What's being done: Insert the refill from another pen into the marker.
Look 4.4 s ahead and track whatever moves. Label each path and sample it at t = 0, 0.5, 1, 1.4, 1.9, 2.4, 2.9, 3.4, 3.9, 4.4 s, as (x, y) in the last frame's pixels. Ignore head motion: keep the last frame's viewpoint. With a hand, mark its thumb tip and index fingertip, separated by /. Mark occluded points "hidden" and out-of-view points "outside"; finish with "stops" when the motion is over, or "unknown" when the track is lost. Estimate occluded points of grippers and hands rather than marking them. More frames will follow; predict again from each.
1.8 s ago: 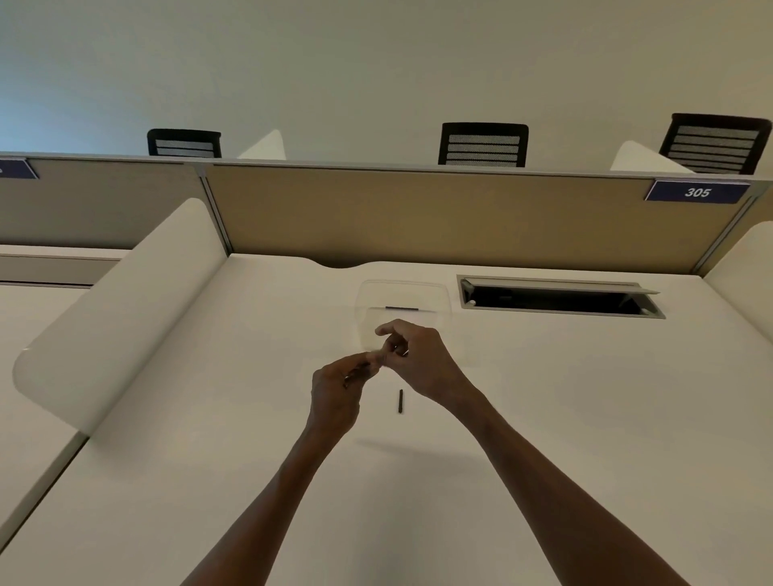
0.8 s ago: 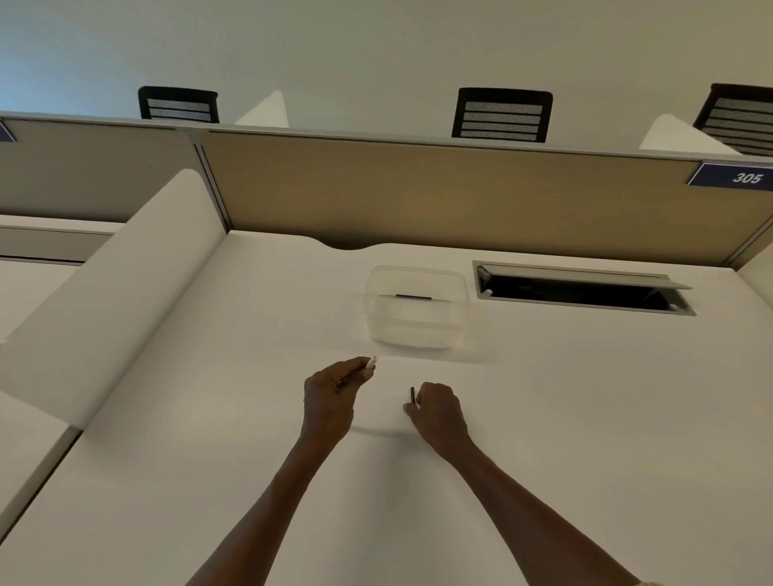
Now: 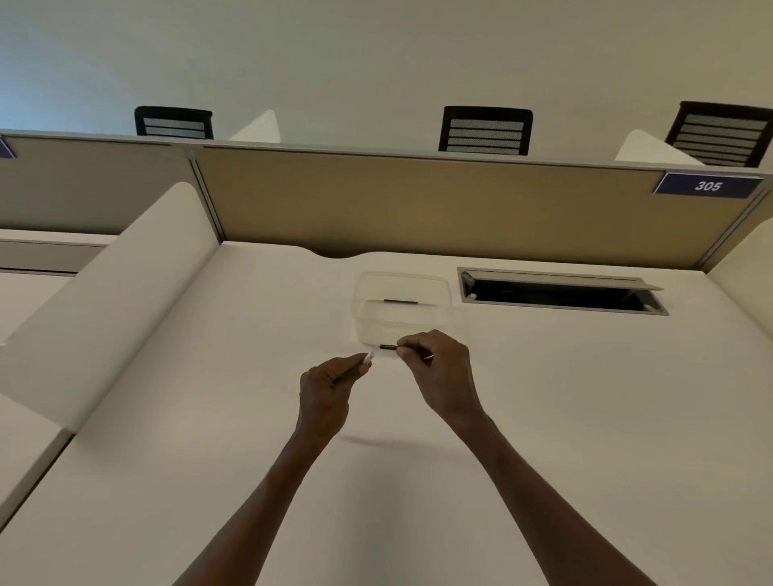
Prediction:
white marker with black tip: (364, 361) (366, 360) (364, 373) (369, 367) (359, 363) (355, 352) (346, 353) (341, 348) (343, 348) (336, 348)
short black pen piece: (393, 348) (391, 353) (396, 360) (404, 359) (407, 357) (420, 355) (408, 355) hidden hidden hidden
left hand: (365, 367)/(368, 353) (370, 366)/(372, 353) (371, 372)/(380, 359) (378, 368)/(381, 351) (369, 352)/(381, 359) (372, 349)/(380, 347) (360, 350)/(369, 347) (353, 344)/(363, 340) stops
right hand: (402, 350)/(399, 346) (401, 351)/(397, 348) (403, 356)/(394, 353) (397, 356)/(392, 352) (399, 356)/(394, 348) (400, 352)/(397, 346) (391, 352)/(389, 348) (386, 337)/(397, 363) (379, 341)/(396, 363) (373, 349)/(391, 360)

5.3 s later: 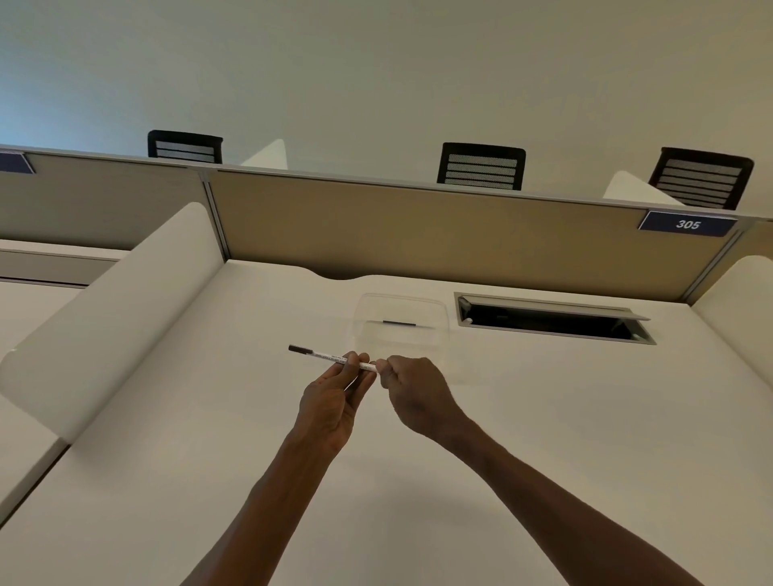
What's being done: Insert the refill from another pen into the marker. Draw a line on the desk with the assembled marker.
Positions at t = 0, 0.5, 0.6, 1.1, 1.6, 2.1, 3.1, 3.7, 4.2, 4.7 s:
white marker with black tip: (343, 361) (342, 361) (342, 361) (340, 360) (339, 360) (337, 354) (342, 347) (350, 353) (380, 346) (415, 372)
left hand: (355, 359)/(363, 357) (353, 359)/(362, 358) (352, 359)/(362, 358) (353, 359)/(361, 358) (351, 358)/(361, 358) (349, 350)/(360, 350) (355, 347)/(365, 347) (363, 349)/(371, 349) (366, 359)/(373, 386) (347, 411)/(325, 384)
right hand: (380, 360)/(390, 387) (377, 374)/(393, 382) (383, 375)/(398, 386) (384, 358)/(382, 389) (377, 356)/(381, 391) (371, 355)/(385, 375) (383, 372)/(388, 368) (375, 346)/(376, 358) (401, 324)/(392, 323) (416, 319)/(400, 318)

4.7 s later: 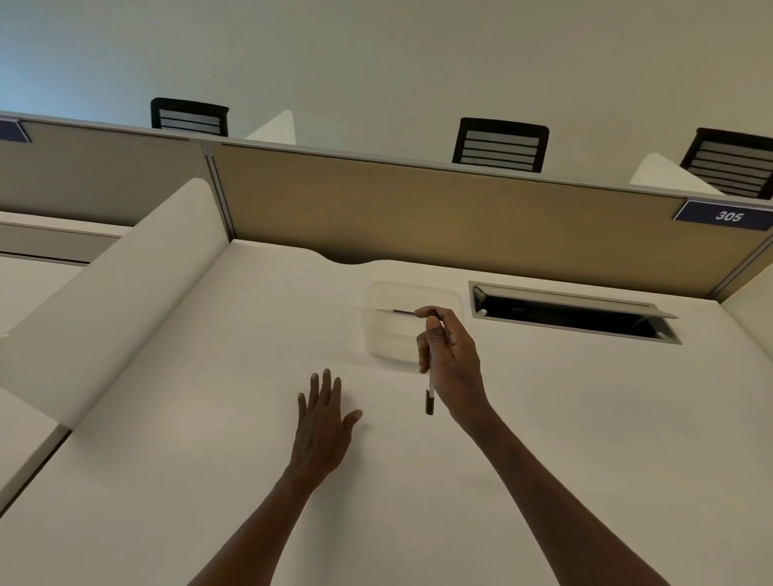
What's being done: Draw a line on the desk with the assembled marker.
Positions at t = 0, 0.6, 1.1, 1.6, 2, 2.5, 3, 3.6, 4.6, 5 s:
white marker with black tip: (431, 377) (427, 383) (432, 387) (429, 378) (427, 379) (426, 381) (425, 382) (425, 389) (421, 371) (413, 364)
left hand: (355, 407)/(333, 377) (352, 416)/(330, 385) (352, 417)/(330, 385) (352, 417)/(331, 385) (352, 416)/(331, 384) (352, 415)/(330, 385) (352, 416)/(330, 385) (352, 416)/(331, 385) (351, 413)/(330, 387) (378, 382)/(393, 383)
right hand: (434, 318)/(416, 317) (423, 311)/(434, 349) (429, 317)/(432, 352) (436, 321)/(438, 346) (434, 322)/(434, 347) (430, 323)/(435, 347) (426, 312)/(435, 345) (422, 330)/(425, 356) (446, 304)/(438, 339) (458, 301)/(435, 320)

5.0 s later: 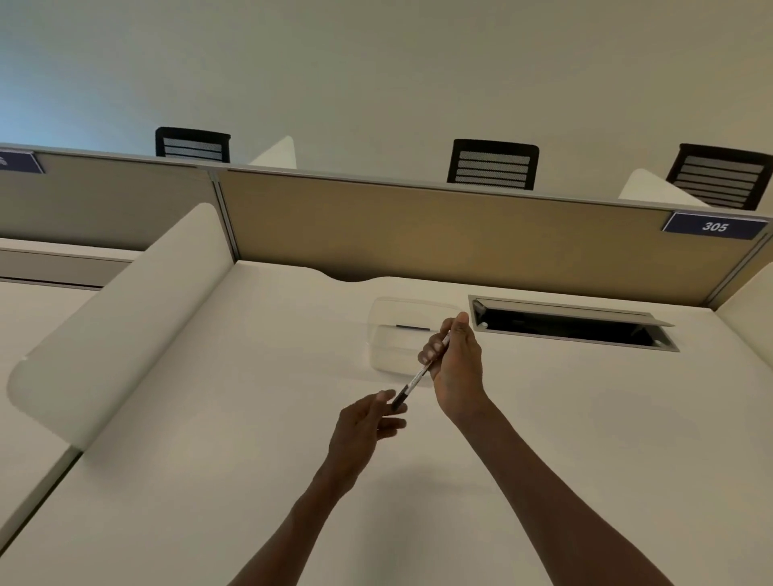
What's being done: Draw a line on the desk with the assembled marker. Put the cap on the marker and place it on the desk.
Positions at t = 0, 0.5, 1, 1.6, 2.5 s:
white marker with black tip: (419, 376) (411, 370) (409, 421) (414, 434) (410, 433)
short black pen piece: (443, 347) (444, 401) (445, 457) (432, 479) (412, 477)
left hand: (386, 394)/(400, 395) (369, 391)/(375, 384) (370, 391)/(375, 374) (380, 410)/(381, 385) (371, 448)/(354, 415)
right hand: (460, 314)/(439, 332) (451, 343)/(436, 356) (436, 448)/(435, 450) (431, 469)/(431, 478) (414, 463)/(419, 464)

